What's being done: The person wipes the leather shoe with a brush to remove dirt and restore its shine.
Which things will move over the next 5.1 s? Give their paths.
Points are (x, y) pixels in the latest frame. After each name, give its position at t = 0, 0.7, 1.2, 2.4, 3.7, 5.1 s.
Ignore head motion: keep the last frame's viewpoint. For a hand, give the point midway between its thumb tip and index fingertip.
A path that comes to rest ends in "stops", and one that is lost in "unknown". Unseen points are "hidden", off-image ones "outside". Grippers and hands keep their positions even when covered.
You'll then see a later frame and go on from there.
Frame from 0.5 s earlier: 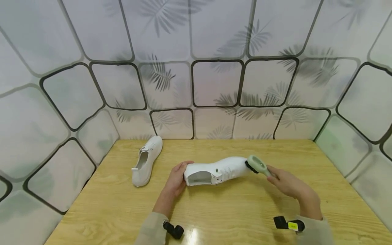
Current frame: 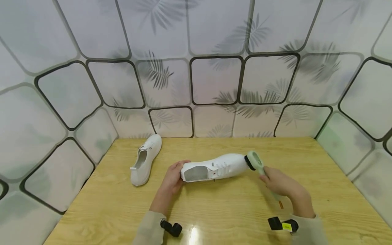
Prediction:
white leather shoe: (215, 168) (213, 173) (211, 173) (212, 173) (208, 172) (208, 173)
pale green shoe brush: (263, 174) (255, 173) (253, 179) (254, 178) (254, 173) (254, 174)
left hand: (187, 162) (186, 167) (187, 164) (189, 175) (185, 174) (185, 174)
right hand: (258, 176) (250, 178) (250, 184) (252, 184) (255, 171) (254, 177)

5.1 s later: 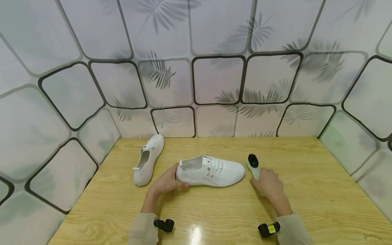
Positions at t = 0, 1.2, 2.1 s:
left hand: (187, 174) (185, 182) unknown
right hand: (256, 177) (239, 173) unknown

